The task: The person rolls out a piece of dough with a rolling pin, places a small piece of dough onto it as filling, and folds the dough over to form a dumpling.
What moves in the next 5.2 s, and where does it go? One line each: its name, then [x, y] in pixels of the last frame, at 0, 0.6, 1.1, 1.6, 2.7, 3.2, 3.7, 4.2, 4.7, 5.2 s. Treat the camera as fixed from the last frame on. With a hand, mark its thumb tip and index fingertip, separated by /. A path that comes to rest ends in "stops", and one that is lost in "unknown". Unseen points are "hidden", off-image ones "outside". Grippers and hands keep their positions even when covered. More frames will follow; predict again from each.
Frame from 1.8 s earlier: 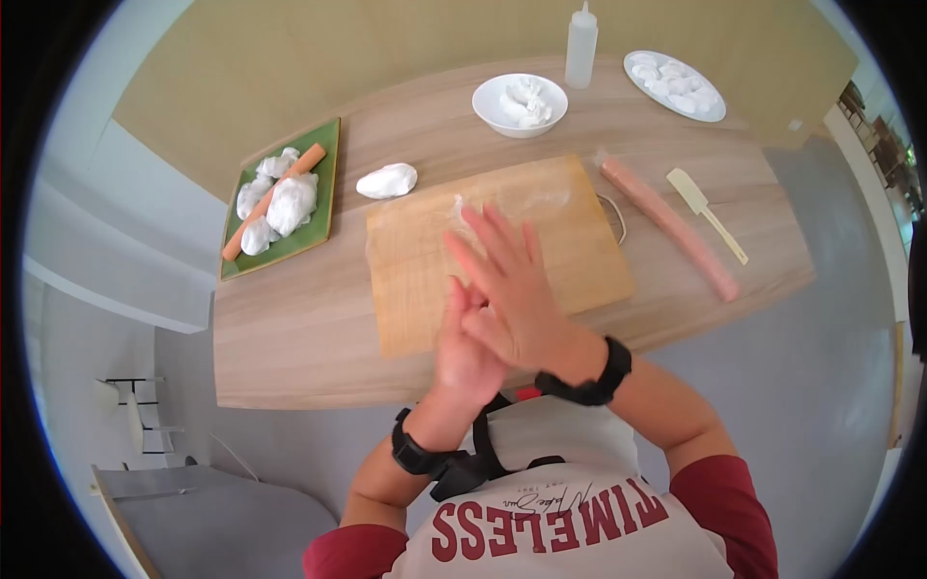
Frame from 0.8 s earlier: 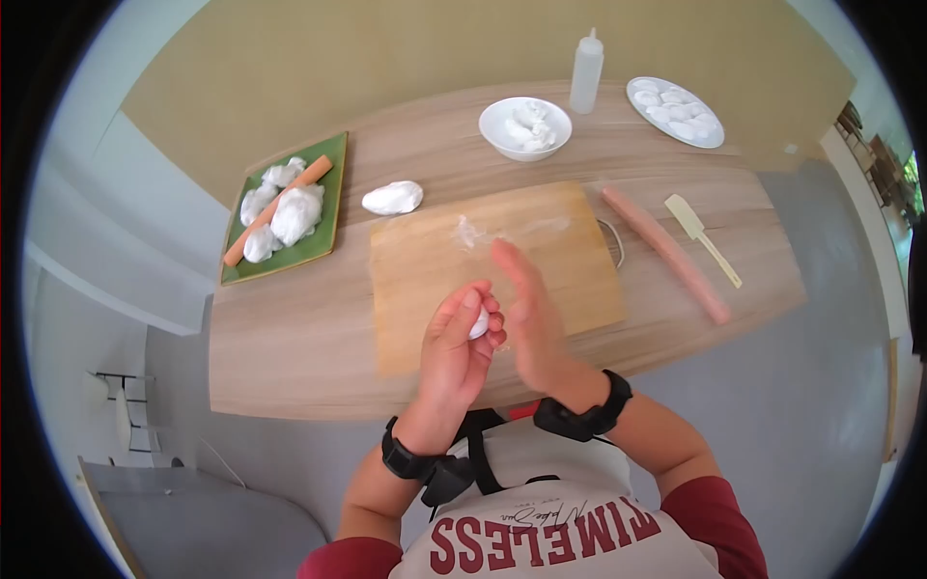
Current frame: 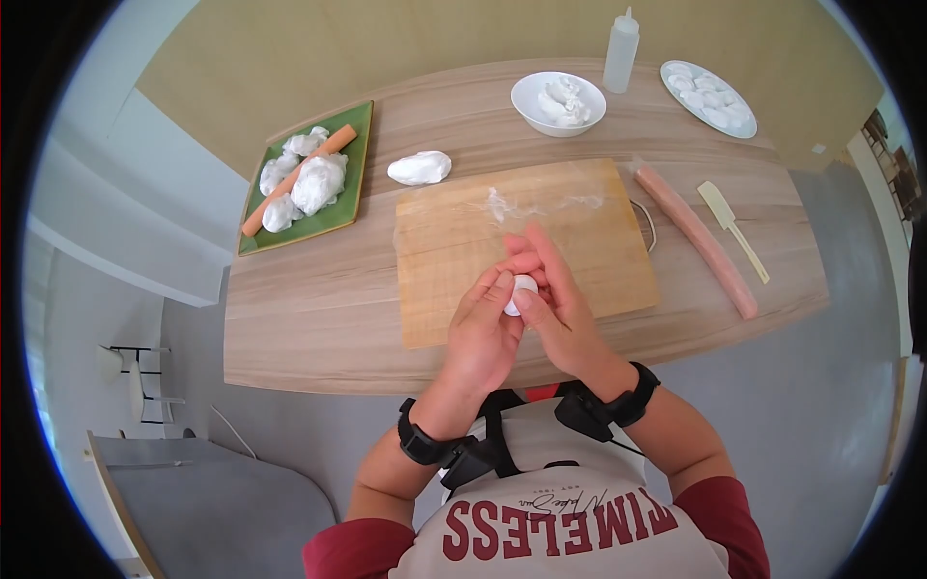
small white dough piece: [520, 295] [520, 291] [504, 271] [529, 258] [529, 263] stops
plastic-wrapped pink rolling pin: [701, 237] [701, 237] [701, 237] [699, 234] [613, 260] [605, 269] [587, 254] [586, 246] [599, 281] [607, 248]
left hand: [502, 270]/[534, 257] [516, 279]/[538, 260] [519, 275]/[518, 257] [537, 268]/[533, 237] [499, 282]/[483, 267] [527, 218]/[519, 223] [517, 213]/[506, 222] [520, 209]/[517, 188] [529, 260]/[528, 236] [483, 249]/[482, 240]
right hand: [518, 295]/[528, 227] [552, 266]/[522, 258] [639, 235]/[634, 227] [689, 234]/[693, 205] [616, 278]/[604, 235] [592, 288]/[571, 252] [578, 245]/[577, 201] [579, 236]/[577, 193] [591, 303]/[591, 253] [626, 270]/[623, 234]

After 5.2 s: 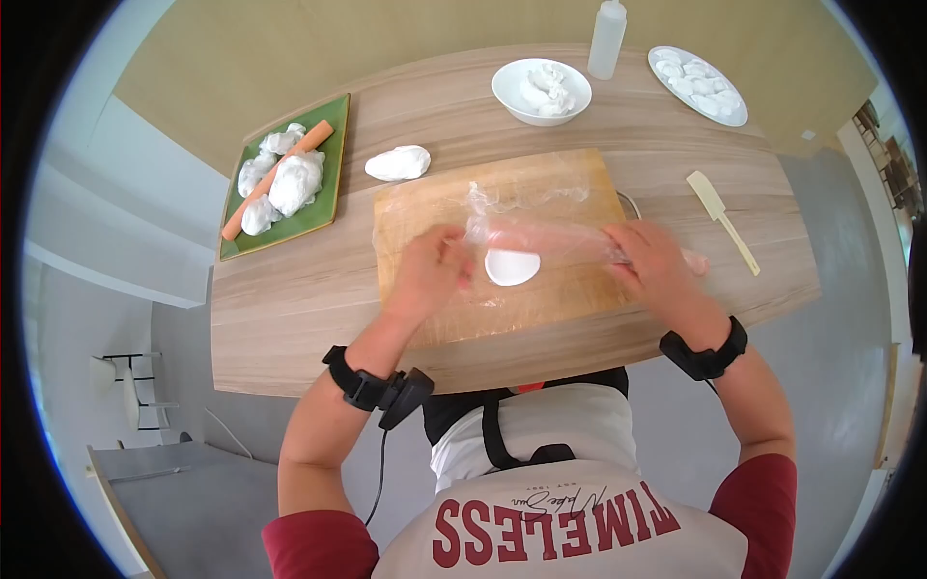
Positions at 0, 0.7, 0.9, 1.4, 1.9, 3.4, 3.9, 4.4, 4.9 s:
plastic-wrapped pink rolling pin: [594, 245] [570, 237] [565, 231] [576, 276] [570, 258] [592, 274] [592, 271] [606, 270] [645, 250]
left hand: [465, 248]/[464, 238] [509, 188]/[504, 151] [505, 179]/[497, 142] [516, 276]/[500, 216] [518, 244]/[505, 188] [537, 236]/[539, 193] [543, 241]/[542, 192] [496, 245]/[505, 224] [501, 240]/[492, 240]
right hand: [614, 268]/[611, 231] [548, 233]/[550, 183] [542, 216]/[546, 168] [557, 324]/[558, 257] [550, 276]/[551, 218] [589, 290]/[585, 252] [576, 291]/[575, 235] [624, 290]/[617, 254] [657, 274]/[657, 238]

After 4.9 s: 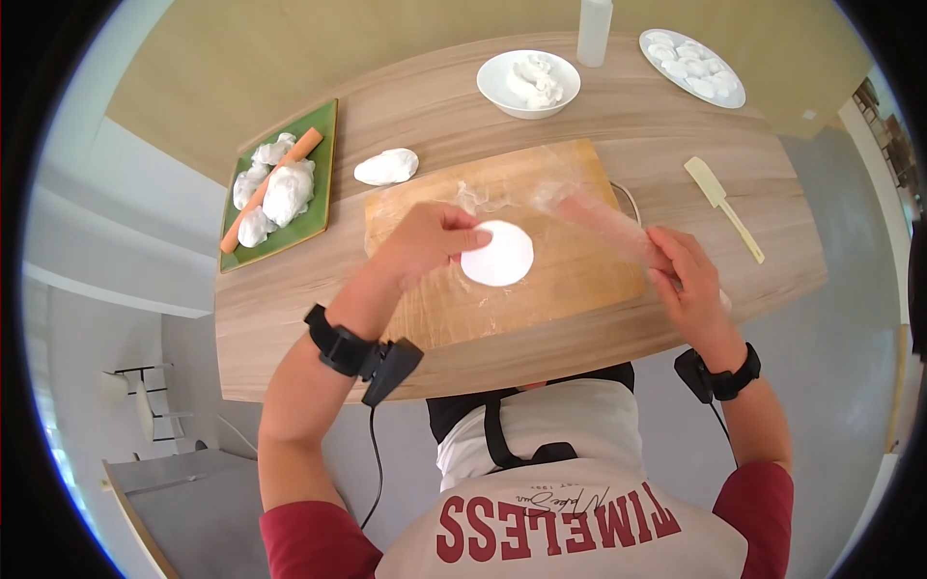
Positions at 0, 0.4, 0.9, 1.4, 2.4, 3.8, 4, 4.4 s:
plastic-wrapped pink rolling pin: [642, 245] [601, 275] [583, 229] [594, 283] [635, 292] [596, 235] [594, 229] [596, 280]
left hand: [490, 242]/[482, 241] [526, 254]/[527, 214] [524, 176]/[520, 145] [549, 314]/[551, 249] [493, 254]/[508, 235] [551, 197]/[553, 161] [555, 191]/[550, 153] [569, 324]/[578, 254]
right hand: [655, 270]/[654, 232] [591, 292]/[571, 270] [561, 197]/[555, 160] [575, 330]/[568, 268] [640, 316]/[638, 284] [573, 226]/[569, 177] [571, 217]/[570, 166] [577, 337]/[577, 266]

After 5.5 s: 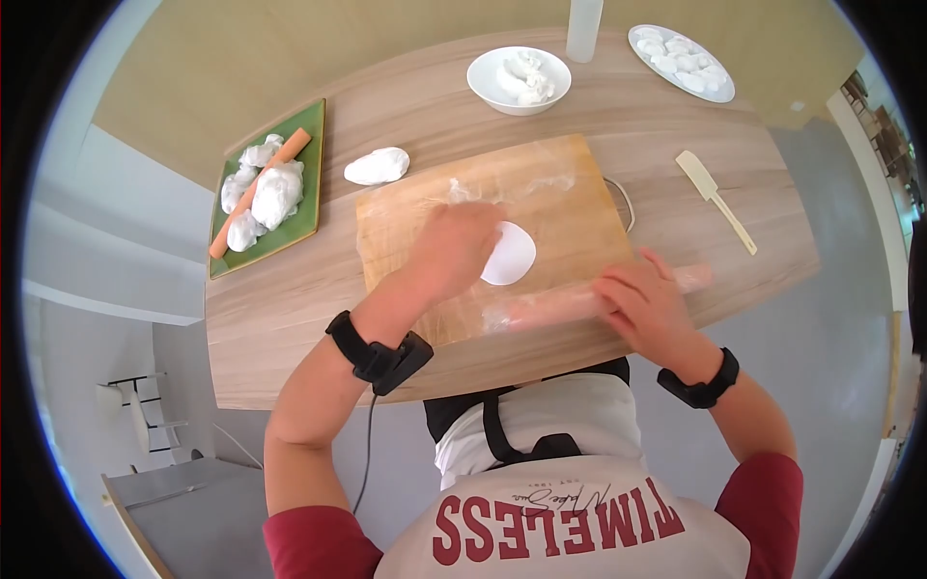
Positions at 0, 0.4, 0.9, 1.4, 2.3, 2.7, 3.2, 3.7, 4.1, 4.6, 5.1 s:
plastic-wrapped pink rolling pin: [608, 297] [648, 263] [640, 254] [604, 260] [594, 245] [593, 242] [607, 303] [654, 265] [622, 265] [591, 225] [605, 275]
left hand: [488, 231]/[498, 211] [497, 237]/[504, 216] [476, 267]/[481, 274] [546, 250]/[543, 207] [551, 227]/[540, 175] [548, 226]/[540, 177] [513, 252]/[512, 208] [502, 236]/[504, 220] [473, 214]/[469, 195] [548, 187]/[539, 151] [574, 319]/[574, 253]
right hand: [611, 310]/[599, 284] [654, 279]/[655, 247] [643, 269]/[644, 238] [580, 276]/[574, 234] [560, 241]/[557, 189] [555, 236]/[557, 187] [603, 321]/[586, 292] [652, 284]/[653, 247] [616, 280]/[608, 249] [552, 210]/[551, 163] [577, 323]/[573, 271]

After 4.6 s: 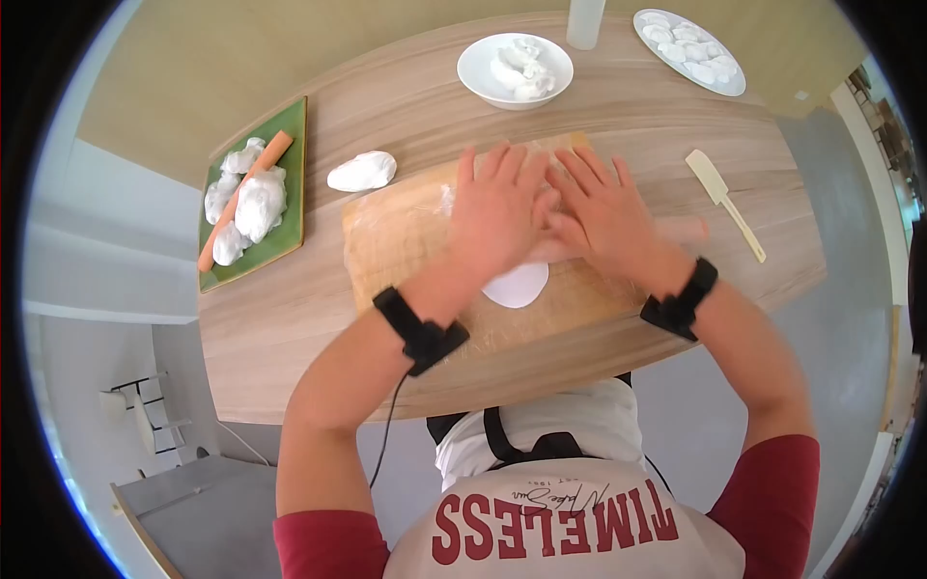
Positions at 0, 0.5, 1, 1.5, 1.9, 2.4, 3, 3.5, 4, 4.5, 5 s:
plastic-wrapped pink rolling pin: [597, 239] [610, 296] [585, 226] [611, 307] [664, 283] [634, 284] [601, 237] [613, 303] [601, 240] [604, 259] [616, 292]
left hand: [549, 197]/[539, 155] [576, 342]/[578, 273] [540, 183]/[529, 135] [548, 309]/[551, 251] [513, 253]/[523, 234] [470, 255]/[467, 238] [547, 189]/[540, 145] [583, 361]/[583, 290] [554, 207]/[543, 149] [581, 264]/[574, 190] [589, 336]/[583, 261]
right hand: [554, 222]/[553, 168] [579, 347]/[576, 291] [546, 190]/[541, 146] [586, 331]/[578, 297] [669, 300]/[664, 267] [632, 295]/[621, 264] [557, 205]/[553, 162] [583, 354]/[583, 293] [557, 218]/[559, 164] [565, 258]/[559, 202] [576, 330]/[576, 272]

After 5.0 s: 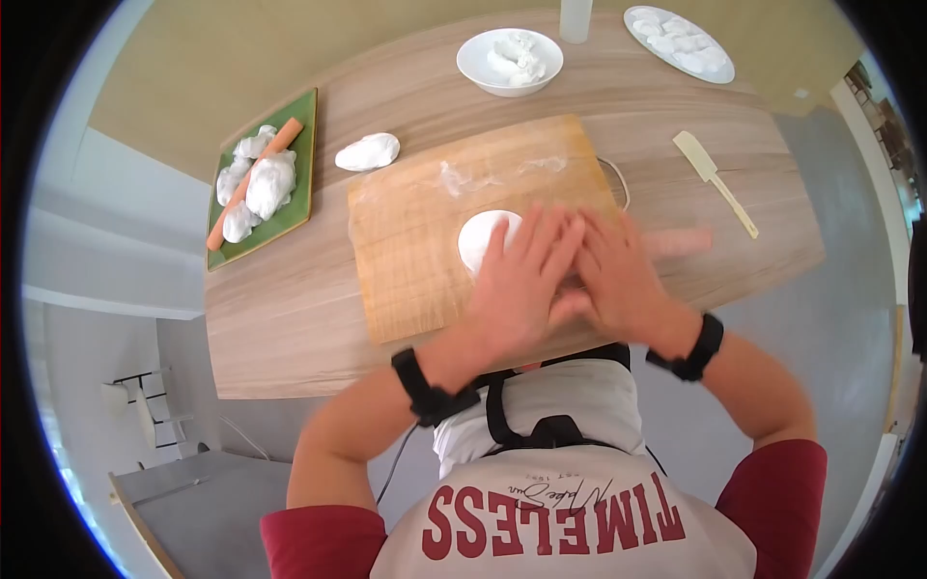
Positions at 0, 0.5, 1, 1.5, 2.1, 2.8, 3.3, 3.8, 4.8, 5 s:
plastic-wrapped pink rolling pin: [605, 252] [633, 247] [663, 226] [605, 240] [581, 189] [577, 193] [599, 255] [656, 254] [590, 219] [574, 186]
left hand: [581, 295]/[572, 221] [486, 224]/[500, 200] [477, 217]/[476, 210] [471, 203]/[468, 176] [528, 143]/[513, 108] [535, 162]/[519, 111] [546, 283]/[540, 222] [486, 220]/[497, 204] [549, 230]/[537, 175] [515, 154]/[496, 118]
right hand: [569, 291]/[567, 234] [628, 264]/[617, 231] [658, 236]/[652, 199] [592, 252]/[576, 224] [538, 151]/[538, 114] [534, 166]/[534, 123] [573, 287]/[559, 250] [654, 272]/[648, 238] [558, 233]/[541, 199] [519, 156]/[508, 124]

